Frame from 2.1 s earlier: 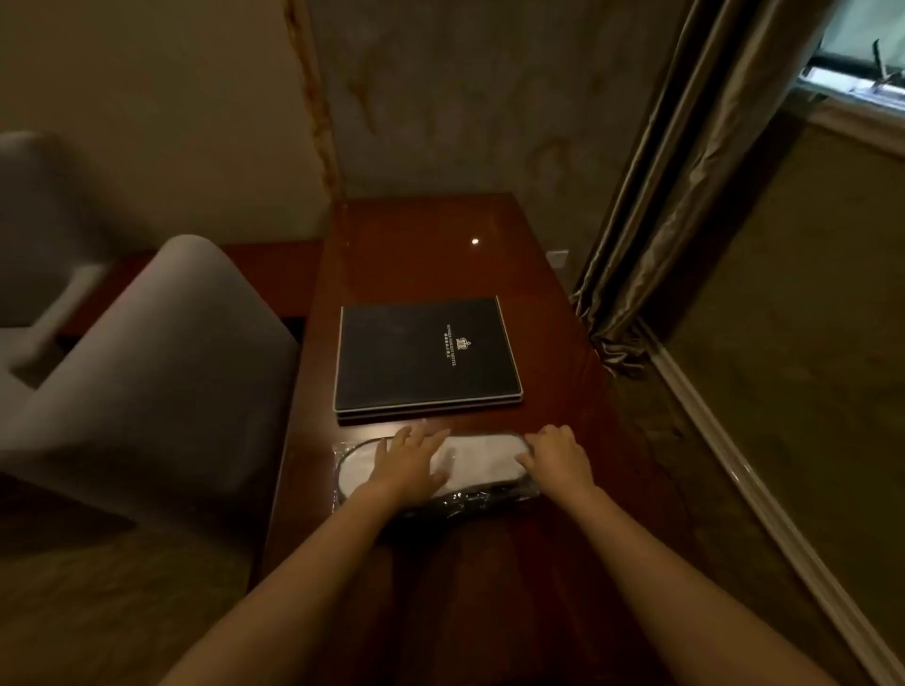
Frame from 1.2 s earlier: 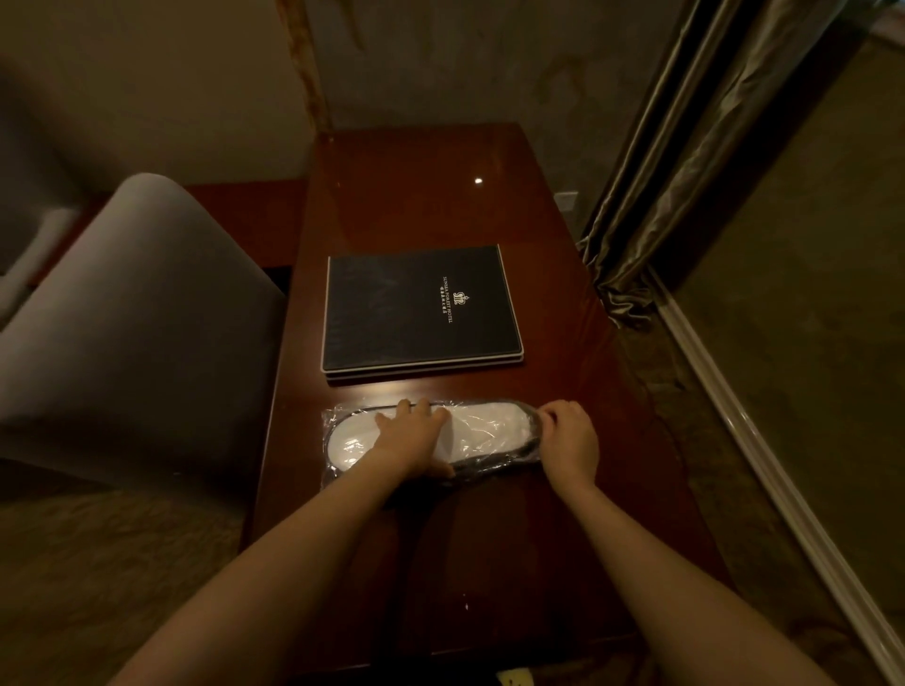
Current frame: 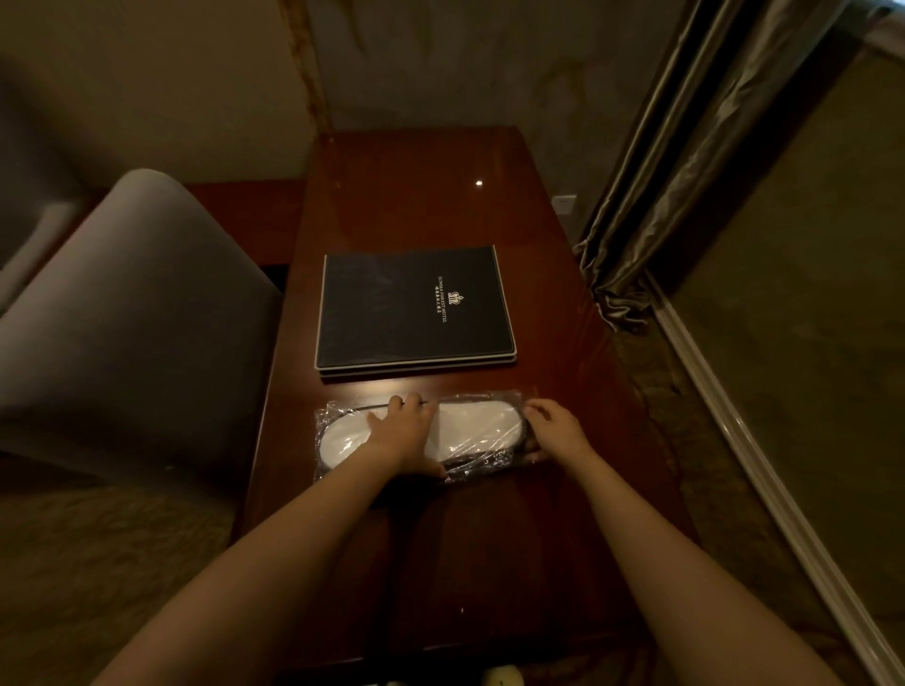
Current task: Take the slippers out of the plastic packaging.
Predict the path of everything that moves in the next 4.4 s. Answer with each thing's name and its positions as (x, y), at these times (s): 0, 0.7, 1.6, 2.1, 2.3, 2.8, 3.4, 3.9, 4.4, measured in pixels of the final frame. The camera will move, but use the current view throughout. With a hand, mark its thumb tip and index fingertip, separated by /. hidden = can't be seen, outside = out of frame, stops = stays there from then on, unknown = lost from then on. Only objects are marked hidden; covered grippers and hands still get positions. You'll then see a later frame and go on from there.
white slipper with grey trim: (430, 433) (429, 443) (437, 406) (495, 349) (513, 316) (511, 207) (460, 294) (447, 296) (451, 302)
clear plastic bag: (427, 436) (425, 444) (404, 407) (393, 380) (398, 364) (397, 325) (418, 312) (414, 316) (405, 321)
left hand: (444, 474)/(434, 400) (446, 485)/(440, 393) (427, 458)/(415, 355) (423, 433)/(400, 346) (427, 406)/(404, 328) (424, 364)/(395, 293) (438, 345)/(410, 288) (436, 350)/(414, 291) (467, 473)/(465, 393)
right hand: (525, 411)/(523, 409) (499, 413)/(509, 395) (476, 363)/(465, 337) (522, 286)/(508, 267) (556, 250)/(538, 233) (605, 165)/(603, 138) (503, 317)/(511, 313) (486, 330)/(477, 314) (512, 377)/(513, 365)

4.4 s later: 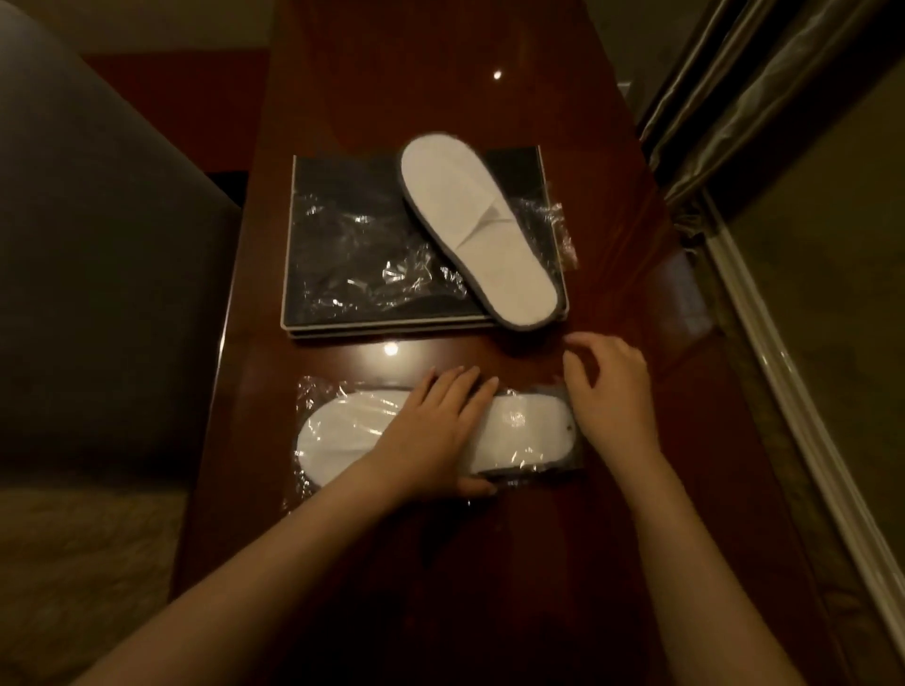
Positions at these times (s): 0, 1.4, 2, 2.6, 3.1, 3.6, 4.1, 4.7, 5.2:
stacked pair of white slippers: (436, 437) (402, 462) (387, 469) (450, 469) (519, 440) (559, 364) (487, 261) (555, 168) (553, 230)
clear plastic bag: (433, 440) (403, 451) (385, 460) (394, 475) (393, 473) (347, 446) (367, 419) (430, 420) (430, 420)
left hand: (496, 485)/(495, 370) (476, 505)/(438, 384) (469, 504)/(419, 382) (476, 523)/(430, 393) (450, 510)/(411, 381) (427, 438)/(376, 348) (430, 377)/(387, 339) (473, 267)/(458, 268) (490, 259)/(434, 254)
right hand: (567, 352)/(566, 332) (563, 434)/(545, 426) (501, 418)/(489, 371) (510, 424)/(500, 384) (568, 390)/(546, 366) (634, 319)/(610, 282) (577, 269)/(573, 236) (622, 211)/(630, 194) (598, 265)/(606, 262)

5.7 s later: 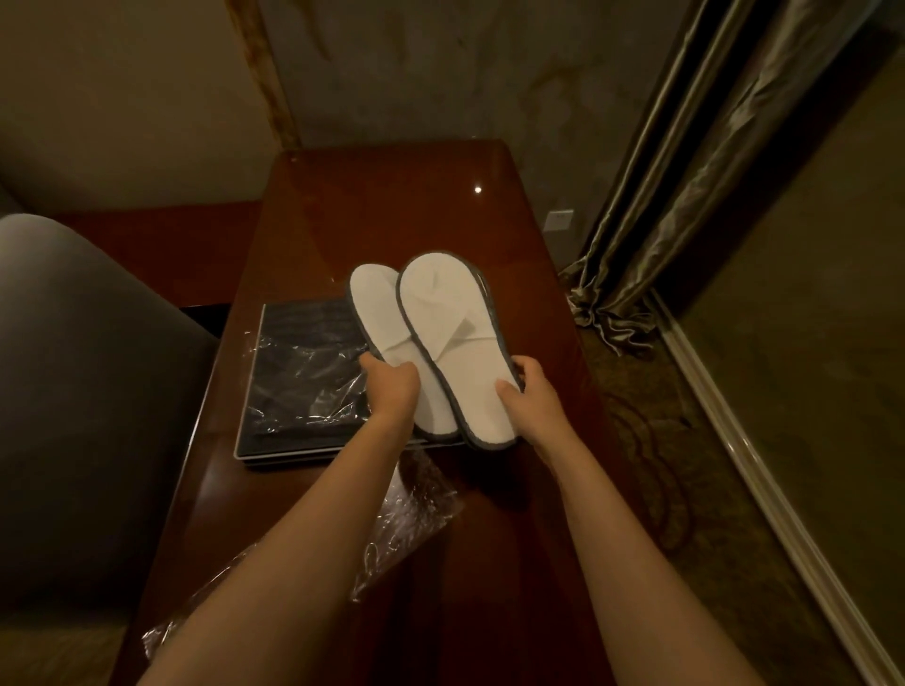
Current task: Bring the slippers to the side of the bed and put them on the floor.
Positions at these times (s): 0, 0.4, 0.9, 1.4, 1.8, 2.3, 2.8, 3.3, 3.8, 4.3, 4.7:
white slipper with grey trim: (399, 347) (378, 329) (125, 429) outside hidden hidden hidden hidden hidden outside outside
stacked pair of white slippers: (460, 347) (448, 322) (288, 350) outside outside outside outside hidden hidden hidden outside
left hand: (402, 367)/(373, 351) (402, 352)/(367, 331) (219, 428)/(176, 396) outside unknown
right hand: (500, 375)/(509, 354) (471, 348)/(503, 325) (320, 385)/(341, 358) outside outside outside outside outside outside outside outside

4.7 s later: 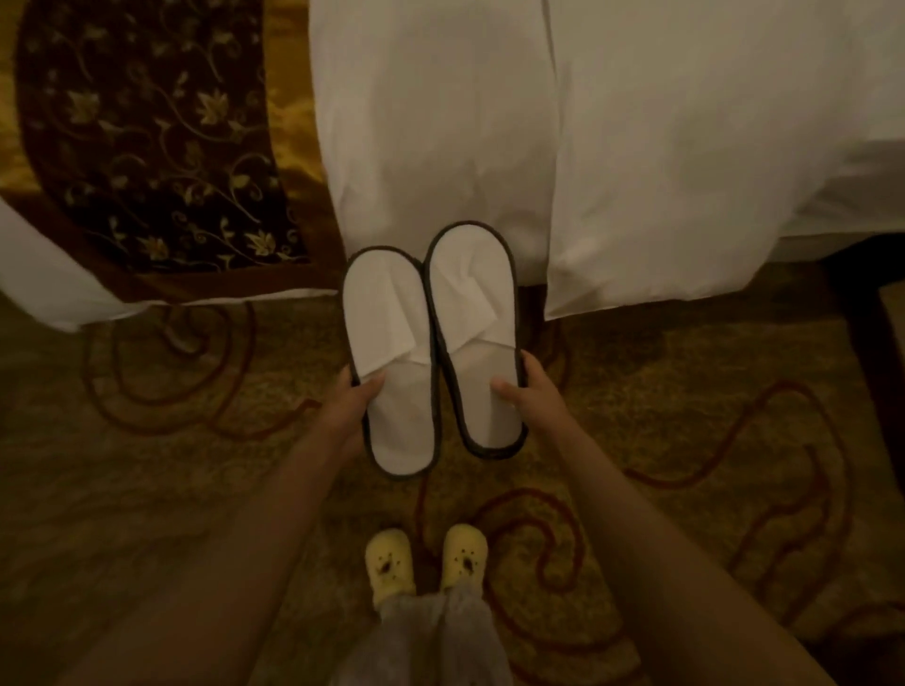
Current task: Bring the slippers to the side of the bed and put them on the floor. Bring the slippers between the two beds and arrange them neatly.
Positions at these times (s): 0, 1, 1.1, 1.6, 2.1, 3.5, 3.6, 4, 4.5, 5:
white slipper with grey trim: (392, 359) (365, 394) (366, 391) (365, 376) (261, 240) outside outside outside outside outside
stacked pair of white slippers: (477, 339) (415, 385) (413, 384) (383, 386) (383, 386) hidden hidden hidden hidden hidden
left hand: (382, 376)/(376, 358) (358, 400)/(351, 388) (358, 397)/(351, 383) (351, 375)/(342, 357) (219, 217)/(228, 170) outside outside outside outside outside
right hand: (490, 378)/(507, 351) (438, 389)/(457, 375) (436, 385)/(453, 370) (390, 344)/(392, 309) (276, 164)/(241, 115) outside outside outside outside outside

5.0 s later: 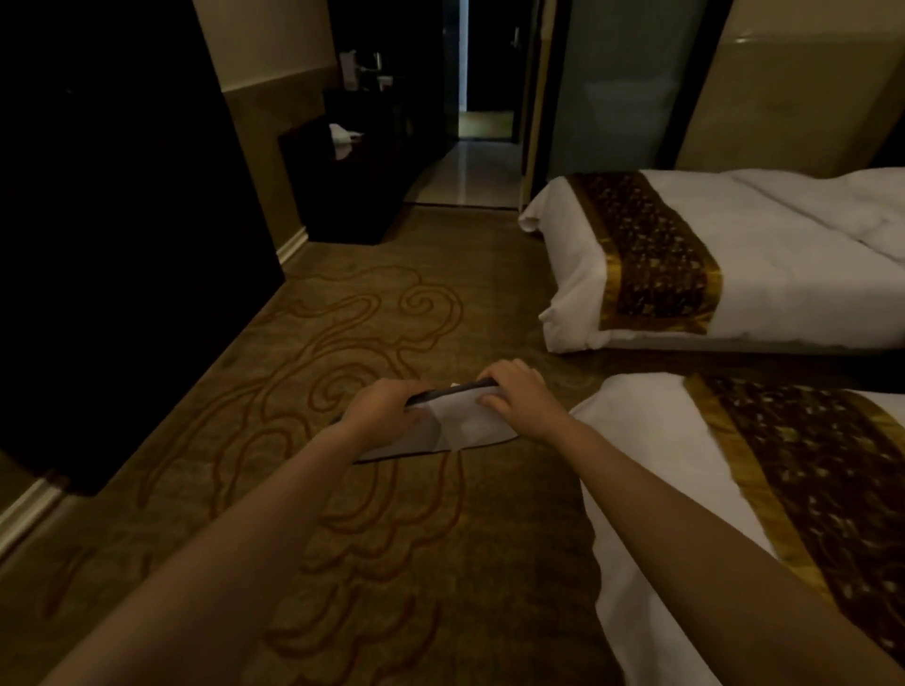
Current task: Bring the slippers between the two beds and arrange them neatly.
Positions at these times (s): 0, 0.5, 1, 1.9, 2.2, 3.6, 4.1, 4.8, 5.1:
white slipper with grey trim: (436, 423) (479, 247) (543, 200) (679, 165) (713, 175) (761, 356) (766, 374) (774, 388) (768, 398)
left hand: (424, 407)/(434, 389) (476, 260)/(486, 258) (541, 220)/(551, 221) (686, 190)/(694, 195) (720, 201)/(729, 206) (775, 375)/(772, 376) (769, 383)/(769, 387) (745, 382)/(744, 386) (741, 381)/(740, 384)
right hand: (481, 392)/(479, 383) (514, 258)/(515, 254) (572, 223)/(575, 221) (713, 195)/(718, 197) (745, 206)/(750, 207) (780, 375)/(783, 376) (769, 390)/(782, 405) (786, 407)/(795, 411) (777, 418)/(784, 422)

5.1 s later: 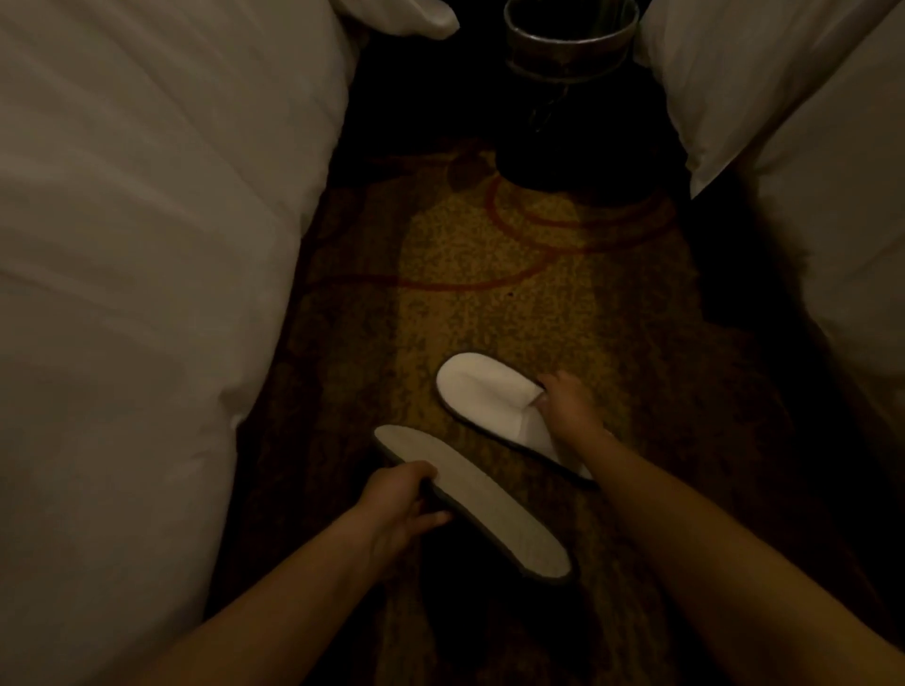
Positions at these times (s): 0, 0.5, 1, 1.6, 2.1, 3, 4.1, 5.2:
white slipper with grey trim: (515, 412) (532, 451) (532, 451) (532, 451) (532, 451) (530, 411) (511, 402) (517, 399)
white slipper with grey trim: (475, 499) (483, 474) (522, 481) (511, 533) (521, 538) stops
left hand: (440, 476)/(426, 463) (446, 451)/(437, 434) (424, 403)/(407, 394) (422, 498)/(401, 478) (427, 511)/(413, 476) (446, 408)/(426, 389) (448, 497)/(427, 473) (451, 418)/(427, 392)
right hand: (538, 395)/(538, 378) (454, 405)/(465, 394) (556, 465)/(527, 447) (616, 547)/(612, 503) (623, 527)/(621, 514) (610, 448)/(609, 431) (625, 501)/(633, 506) (618, 435)/(613, 394)

